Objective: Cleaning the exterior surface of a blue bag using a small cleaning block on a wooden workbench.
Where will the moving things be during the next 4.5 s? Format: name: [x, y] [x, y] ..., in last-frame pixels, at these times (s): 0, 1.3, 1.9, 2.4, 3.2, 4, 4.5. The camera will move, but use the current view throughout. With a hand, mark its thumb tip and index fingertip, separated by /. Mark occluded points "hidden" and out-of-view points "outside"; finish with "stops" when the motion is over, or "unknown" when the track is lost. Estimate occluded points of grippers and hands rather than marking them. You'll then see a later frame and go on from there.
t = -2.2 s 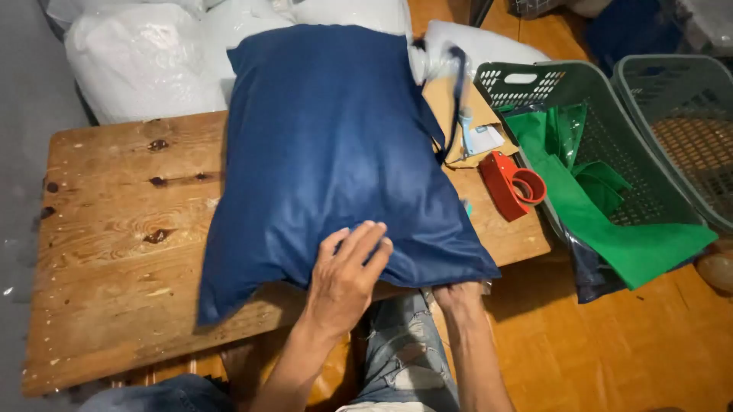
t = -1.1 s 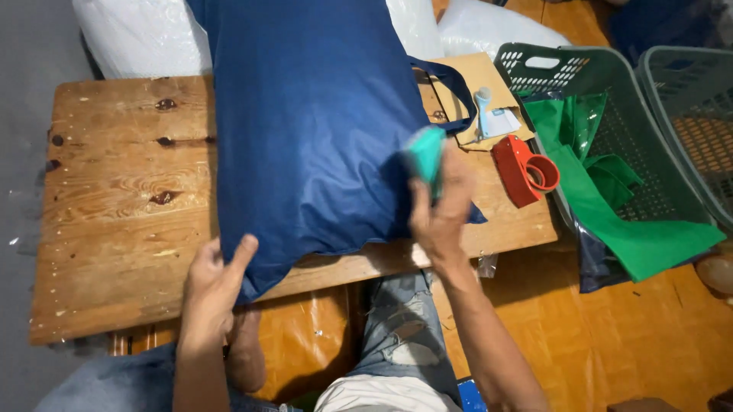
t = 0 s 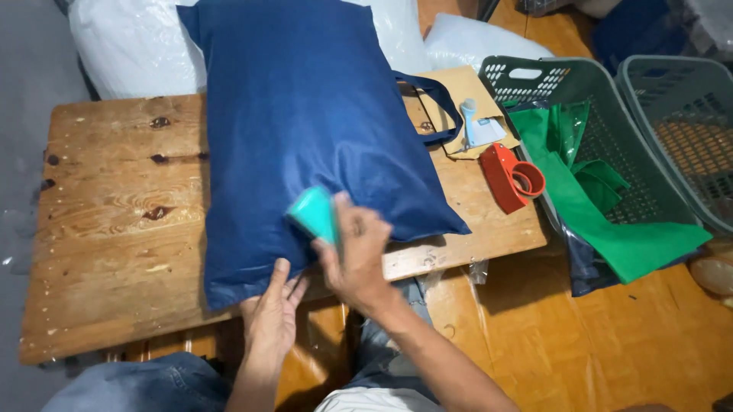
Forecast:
stuffed navy blue bag: [312, 143] [300, 122] [297, 123] [301, 135] [299, 130] [291, 129] [291, 139]
teal cleaning block: [316, 216] [337, 149] [400, 156] [296, 196] [318, 199] [212, 223] [173, 310]
left hand: [285, 263]/[274, 256] [227, 223]/[215, 233] [279, 238]/[274, 244] [286, 257]/[282, 263] [284, 254]/[282, 260] [185, 275]/[216, 249] [172, 299]/[205, 267]
right hand: [317, 241]/[343, 195] [337, 166]/[353, 134] [396, 173]/[417, 141] [310, 210]/[299, 182] [321, 219]/[326, 187] [215, 247]/[209, 215] [187, 328]/[177, 297]

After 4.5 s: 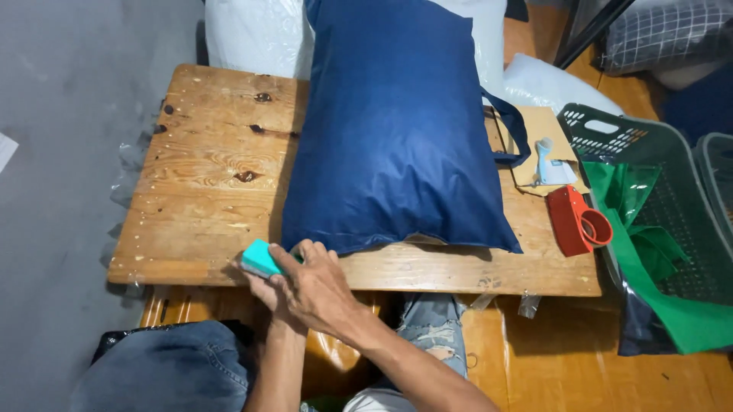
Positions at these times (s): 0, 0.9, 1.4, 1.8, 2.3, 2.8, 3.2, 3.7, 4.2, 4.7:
teal cleaning block: [265, 260] [325, 180] [337, 239] [294, 228] [321, 227] [378, 193] [376, 218] [339, 177] [279, 236] [344, 220]
left hand: [257, 251]/[288, 230] [261, 238]/[285, 223] [290, 233]/[291, 227] [313, 245]/[301, 239] [314, 248]/[325, 262] [320, 232]/[312, 224] [315, 233]/[310, 227] [319, 243]/[317, 240] [303, 251]/[294, 252] [420, 108]/[417, 110]
right hand: [275, 279]/[272, 249] [331, 201]/[333, 159] [347, 255]/[341, 227] [299, 249]/[302, 216] [324, 250]/[337, 223] [388, 206]/[384, 182] [385, 228]/[379, 208] [341, 205]/[352, 164] [287, 251]/[287, 227] [378, 232]/[356, 198]

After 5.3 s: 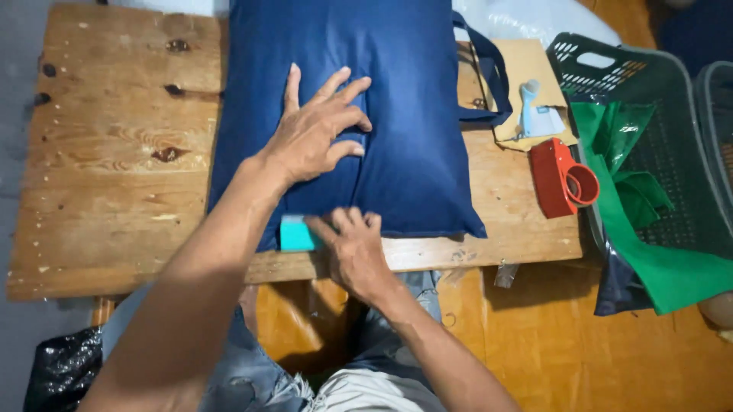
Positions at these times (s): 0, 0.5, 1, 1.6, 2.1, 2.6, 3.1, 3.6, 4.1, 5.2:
teal cleaning block: [304, 233] [357, 180] [395, 188] [423, 238] [446, 191] [497, 191] [464, 164] [439, 103] [481, 98] [494, 167]
left hand: [357, 151]/[364, 133] [360, 136]/[379, 116] [376, 151]/[384, 111] [406, 156]/[383, 118] [414, 170]/[413, 90] [411, 179]/[411, 93] [406, 182]/[409, 99] [404, 179]/[407, 102] [401, 182]/[406, 101] [398, 121]/[390, 87]
right hand: [330, 246]/[307, 217] [381, 188]/[362, 163] [435, 191]/[402, 164] [442, 250]/[428, 223] [435, 198]/[465, 163] [490, 192]/[515, 165] [460, 164]/[466, 141] [433, 113]/[447, 76] [473, 102]/[495, 70] [483, 177]/[527, 145]

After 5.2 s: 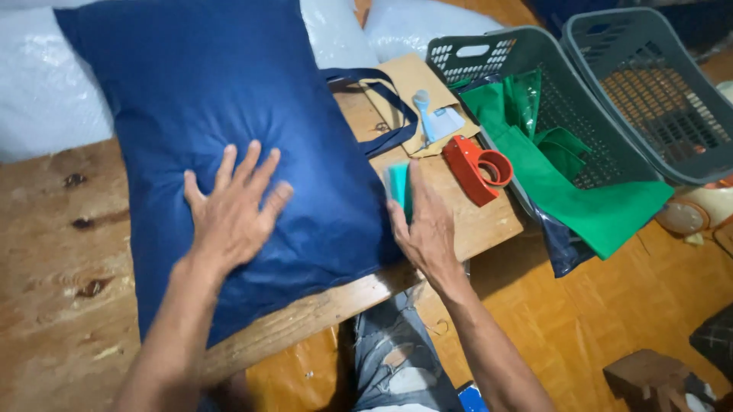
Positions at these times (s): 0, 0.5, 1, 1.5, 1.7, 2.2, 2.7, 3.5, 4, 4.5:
stuffed navy blue bag: [238, 149] [238, 149] [238, 149] [244, 170] [245, 172] [251, 166] [249, 155] [256, 163] stops
teal cleaning block: [399, 189] [315, 281] [233, 299] [283, 202] [220, 266] [204, 221] [195, 398] [191, 217] [154, 177] [212, 228]
left hand: [289, 185]/[277, 152] [221, 162]/[267, 166] [177, 160]/[247, 159] [141, 197]/[132, 215] [138, 231]/[157, 254] [176, 234]/[183, 246] [173, 242]/[183, 250] [151, 255]/[94, 240] [175, 195]/[132, 167] [222, 245]/[209, 216]
right hand: [392, 200]/[418, 159] [326, 293]/[315, 272] [252, 315]/[233, 289] [283, 230]/[296, 181] [231, 292]/[226, 250] [215, 253]/[211, 199] [233, 399]/[171, 371] [198, 244]/[194, 184] [254, 141]/[253, 113] [262, 144]/[257, 114]

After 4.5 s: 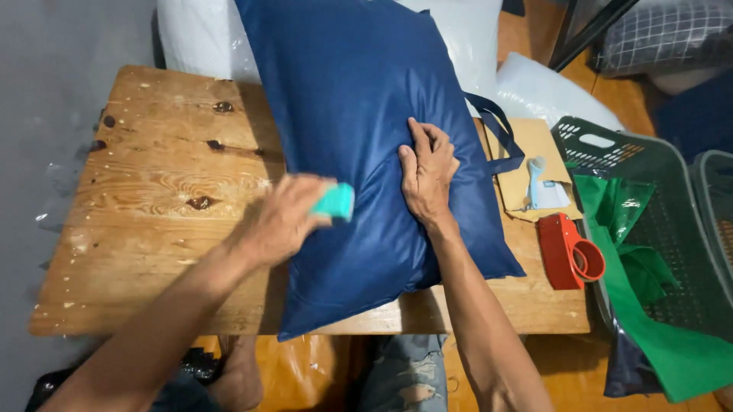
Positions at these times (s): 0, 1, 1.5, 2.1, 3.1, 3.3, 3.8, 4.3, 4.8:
teal cleaning block: [331, 201] [315, 342] [284, 92] [282, 148] [344, 123] [371, 194] [320, 325] [296, 306] [266, 343]
left hand: [333, 220]/[333, 189] [313, 361]/[331, 331] [284, 102]/[272, 77] [287, 169]/[273, 128] [353, 152]/[348, 104] [371, 216]/[377, 178] [319, 348]/[329, 303] [258, 228]/[269, 241] [282, 218]/[273, 231]
right hand: [405, 148]/[410, 121] [400, 158]/[405, 129] [405, 155]/[409, 126] [401, 155]/[407, 126] [414, 158]/[415, 132] [417, 159]/[417, 133] [334, 278]/[341, 229] [315, 327]/[291, 305] [285, 368]/[264, 335]

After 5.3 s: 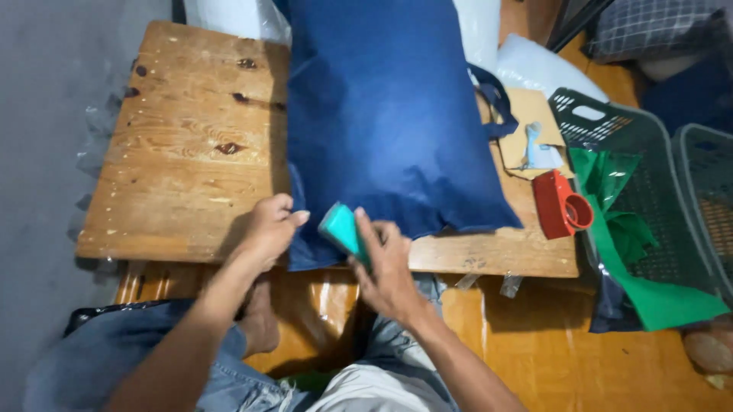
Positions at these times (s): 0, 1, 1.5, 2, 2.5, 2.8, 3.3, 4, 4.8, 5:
stuffed navy blue bag: [387, 126] [366, 119] stops
teal cleaning block: [346, 232] outside [351, 164] [376, 86] [396, 26] [416, 57] [412, 39] [454, 114] [404, 180] [404, 113]
left hand: [306, 215]/[296, 217] [372, 214]/[291, 193] [378, 219]/[290, 192] [380, 223]/[289, 190] [388, 218]/[294, 185] [388, 222]/[294, 186] [392, 219]/[298, 184] stops
right hand: [352, 258]/[361, 212] outside [358, 189]/[340, 158] [381, 113]/[365, 61] [404, 38]/[385, 13] [422, 83]/[429, 25] [417, 59]/[419, 22] [453, 131]/[465, 94] [408, 188]/[407, 161] [407, 130]/[412, 92]

